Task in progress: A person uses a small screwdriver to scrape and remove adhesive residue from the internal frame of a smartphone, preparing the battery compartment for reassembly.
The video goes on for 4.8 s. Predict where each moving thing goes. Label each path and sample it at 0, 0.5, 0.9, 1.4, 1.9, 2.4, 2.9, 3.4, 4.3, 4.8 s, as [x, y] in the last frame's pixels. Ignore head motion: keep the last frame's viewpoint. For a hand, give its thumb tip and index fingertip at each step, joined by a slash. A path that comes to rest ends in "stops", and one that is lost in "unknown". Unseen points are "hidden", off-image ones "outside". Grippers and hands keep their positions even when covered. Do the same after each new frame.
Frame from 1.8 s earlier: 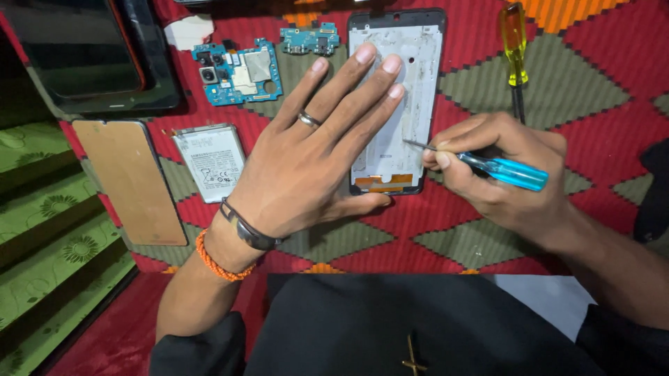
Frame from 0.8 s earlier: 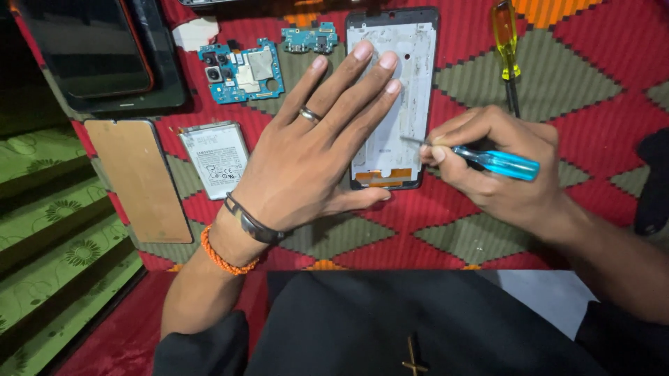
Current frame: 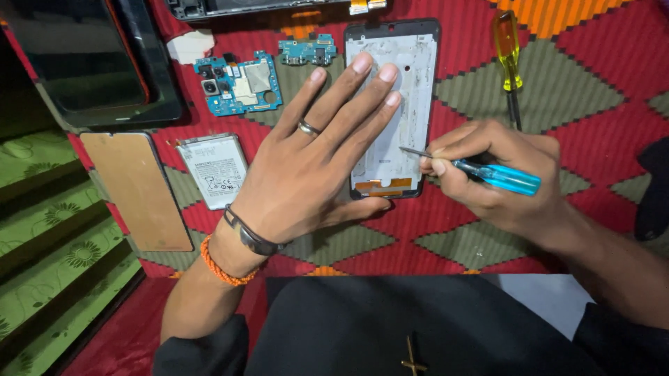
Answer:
small blue-handled screwdriver: [474, 169] [473, 170] [476, 167] [475, 165] [476, 164] [473, 163] [478, 151] [477, 148] [475, 154] [476, 156]
right hand: [433, 166]/[442, 153] [434, 166]/[441, 153] [432, 163]/[444, 153] [431, 161]/[443, 150] [436, 154]/[444, 148] [434, 151]/[445, 151] [437, 144]/[448, 137] [437, 137]/[451, 133] [438, 147]/[444, 143] [438, 154]/[443, 148]

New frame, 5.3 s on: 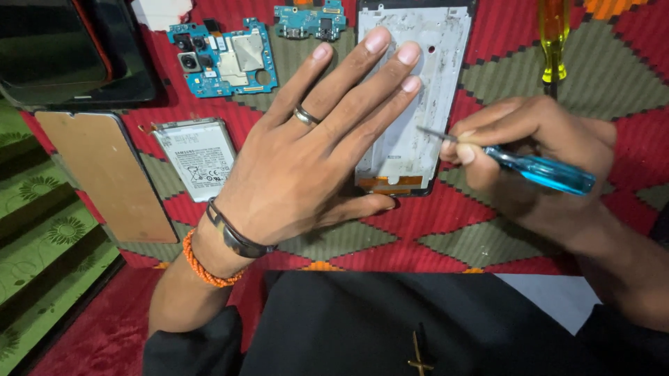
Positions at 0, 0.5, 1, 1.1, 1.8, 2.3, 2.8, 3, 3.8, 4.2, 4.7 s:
right hand: [459, 154]/[471, 143] [460, 141]/[478, 129] [457, 139]/[477, 132] [457, 147]/[474, 136] [462, 156]/[474, 143] [466, 150]/[476, 141] [458, 141]/[480, 137] [461, 134]/[485, 126] [462, 135]/[484, 128] [464, 153]/[477, 142] [461, 144]/[483, 135]

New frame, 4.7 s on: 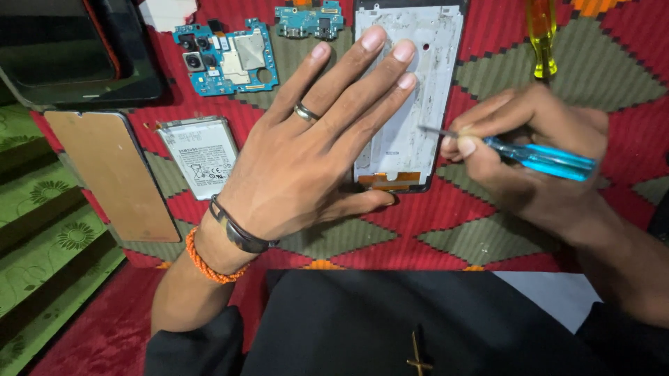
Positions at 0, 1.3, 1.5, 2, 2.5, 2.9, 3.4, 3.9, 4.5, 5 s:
small blue-handled screwdriver: [509, 151] [511, 151] [510, 152] [503, 159] [494, 171] [489, 181] [487, 185] [489, 183] [497, 175] [497, 170]
right hand: [455, 138]/[476, 130] [458, 141]/[475, 133] [459, 139]/[474, 132] [457, 157]/[463, 145] [444, 162]/[453, 158] [447, 174]/[451, 168] [440, 179]/[449, 176] [440, 178]/[452, 173] [449, 172]/[457, 161] [449, 162]/[467, 157]

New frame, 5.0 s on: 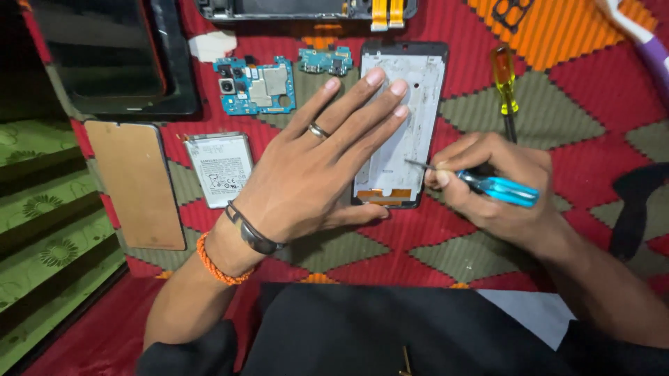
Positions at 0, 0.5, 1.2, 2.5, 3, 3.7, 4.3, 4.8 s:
small blue-handled screwdriver: [475, 182] [474, 177] [478, 181] [545, 144] [527, 114] [518, 109] stops
left hand: [391, 208]/[407, 106] [389, 215]/[406, 110] [386, 219]/[405, 113] [385, 222]/[404, 112] [386, 222]/[401, 110] [394, 216]/[404, 107] stops
right hand: [435, 175]/[449, 171] [437, 170]/[449, 165] [440, 171]/[451, 169] [513, 115]/[522, 110] [491, 91]/[498, 94] [481, 85]/[487, 95] stops

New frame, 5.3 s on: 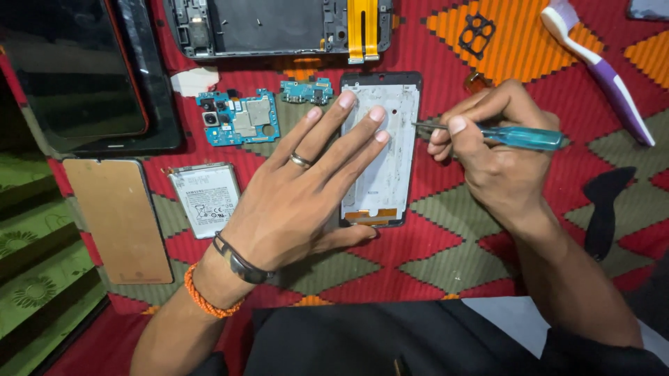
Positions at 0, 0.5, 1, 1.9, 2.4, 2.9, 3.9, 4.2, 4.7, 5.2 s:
small blue-handled screwdriver: [489, 134] [490, 134] [489, 134] [488, 133] [489, 134] [492, 130] [490, 147] [459, 146] [467, 143] [467, 141]
left hand: [381, 231]/[386, 132] [382, 233]/[387, 133] [380, 233]/[387, 133] [384, 234]/[389, 134] [380, 236]/[388, 134] [383, 236]/[390, 133] [380, 232]/[389, 133] [389, 223]/[388, 128] [388, 202]/[390, 121] [388, 204]/[390, 122]
right hand: [451, 112]/[463, 122] [454, 113]/[463, 121] [453, 114]/[459, 120] [454, 111]/[461, 121] [455, 111]/[461, 120] [461, 111]/[464, 114] [458, 126]/[469, 118] [430, 124]/[447, 126] [429, 123]/[457, 132] [431, 128]/[456, 128]

